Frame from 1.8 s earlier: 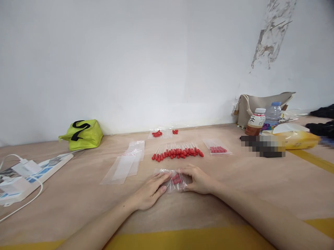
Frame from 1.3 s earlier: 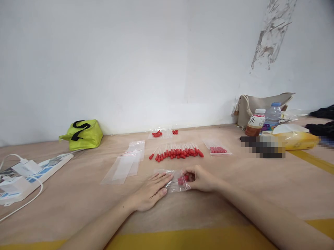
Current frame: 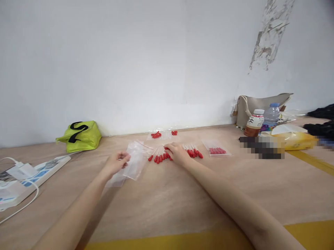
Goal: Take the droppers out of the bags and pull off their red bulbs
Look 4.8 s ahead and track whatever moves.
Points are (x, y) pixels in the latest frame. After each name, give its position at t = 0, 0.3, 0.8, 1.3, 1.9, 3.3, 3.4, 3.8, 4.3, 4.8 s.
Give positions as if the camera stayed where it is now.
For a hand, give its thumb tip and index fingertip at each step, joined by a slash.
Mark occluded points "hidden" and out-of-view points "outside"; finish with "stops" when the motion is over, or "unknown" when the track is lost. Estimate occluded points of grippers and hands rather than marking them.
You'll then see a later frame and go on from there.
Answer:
clear zip bag: (135, 160) (129, 164) (126, 165) stops
clear zip bag: (216, 149) (216, 149) (216, 149) (214, 144) (213, 139) (177, 187) (178, 187) (175, 190) (175, 187) (174, 190)
left hand: (135, 157)/(131, 159) (127, 160)/(124, 155) (154, 152)/(155, 153) (155, 153)/(153, 160) (151, 150)/(151, 155) (186, 172)/(192, 174) (188, 174)/(192, 176) (187, 173)/(188, 176) (181, 171)/(186, 174) (187, 178)/(184, 181)
right hand: (166, 150)/(164, 150) (159, 159)/(159, 160) (195, 147)/(194, 148) unknown

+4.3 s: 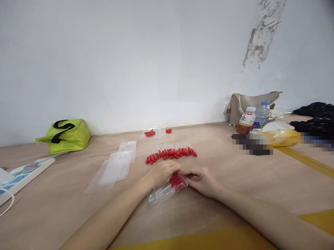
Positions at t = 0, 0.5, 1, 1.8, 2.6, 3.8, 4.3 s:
small bunch of red-bulb droppers: hidden hidden hidden (173, 183) (187, 176) (160, 151) hidden
left hand: (175, 171)/(179, 173) (181, 178)/(178, 181) (176, 172)/(178, 175) (162, 190)/(165, 174) (161, 189)/(166, 176) (161, 162)/(159, 147) (162, 162)/(159, 146)
right hand: (185, 179)/(179, 177) (188, 180)/(185, 185) (189, 183)/(187, 186) (181, 191)/(178, 180) (191, 181)/(190, 169) (161, 150)/(157, 146) (168, 160)/(168, 148)

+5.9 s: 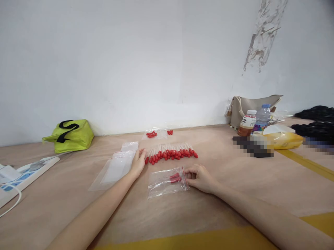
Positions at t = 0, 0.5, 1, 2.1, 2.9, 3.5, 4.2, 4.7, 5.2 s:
clear zip bag: (168, 182) (168, 182) (169, 183) (167, 181) (165, 182) (165, 182) (168, 182) (160, 191) (106, 176)
small bunch of red-bulb droppers: (173, 178) (174, 181) (178, 182) (192, 152) hidden hidden hidden hidden hidden
right hand: (183, 181)/(181, 179) (179, 187)/(181, 182) (182, 188)/(185, 181) (200, 153)/(197, 149) (192, 171)/(186, 165) (192, 173)/(186, 171) (181, 189)/(172, 178) (185, 186)/(177, 175) (186, 181)/(181, 177)

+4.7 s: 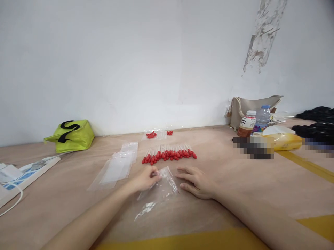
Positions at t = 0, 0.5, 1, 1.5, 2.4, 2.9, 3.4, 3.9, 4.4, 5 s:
clear zip bag: (158, 192) (106, 176) (102, 180) stops
red dropper bulb: hidden hidden hidden hidden (163, 150) (162, 169) (163, 173) (162, 175) (140, 165) (144, 169)
clear dropper tube: hidden hidden hidden hidden hidden (168, 167) (168, 172) (168, 173) (173, 161) (174, 171)
left hand: (161, 176)/(157, 178) (105, 168)/(98, 163) (162, 167)/(160, 150) (163, 159)/(159, 145) (166, 148)/(169, 146) (155, 173)/(160, 170) (164, 173)/(166, 173) (160, 173)/(160, 178) (143, 166)/(146, 162) (148, 170)/(142, 170)
right hand: (183, 187)/(176, 176) (184, 182)/(180, 178) (185, 164)/(186, 145) (185, 157)/(184, 144) (183, 165)/(179, 161) (174, 176)/(171, 161) (172, 173)/(171, 173) (173, 174)/(174, 176) (182, 164)/(179, 165) (172, 179)/(175, 171)

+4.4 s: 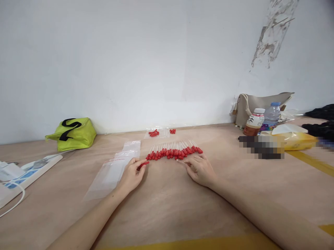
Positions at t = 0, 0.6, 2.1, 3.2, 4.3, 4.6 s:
clear dropper tube: (181, 162) (181, 172) (179, 173) (179, 173) hidden hidden
red dropper bulb: hidden hidden (179, 170) (183, 176) (204, 159) (203, 160)
clear dropper tube: hidden hidden (171, 172) (172, 179) (176, 169) (176, 170)
left hand: (146, 165)/(149, 161) (152, 170)/(145, 169) (167, 176)/(170, 170) (164, 180)/(166, 182) (178, 173)/(178, 170) (179, 173)/(178, 167)
right hand: (187, 164)/(184, 164) (177, 180)/(180, 171) (185, 169)/(181, 168) (186, 175)/(187, 177) (204, 161)/(203, 160) (203, 162)/(203, 160)

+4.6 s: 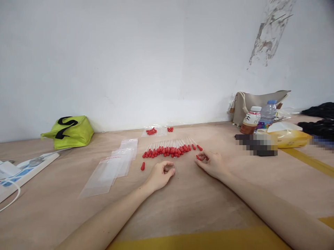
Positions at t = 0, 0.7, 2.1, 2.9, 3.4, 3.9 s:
red dropper bulb: hidden hidden (160, 175) (155, 181) (133, 162) hidden
clear dropper tube: hidden hidden (172, 176) (172, 180) (183, 161) (181, 166)
left hand: (174, 170)/(174, 165) (168, 164)/(168, 161) (160, 181)/(163, 173) (153, 181)/(156, 184) (133, 163)/(134, 159) (148, 163)/(150, 160)
right hand: (199, 160)/(199, 157) (197, 161)/(197, 156) (175, 175)/(174, 175) (179, 178)/(180, 181) (189, 162)/(187, 163) (180, 172)/(179, 163)

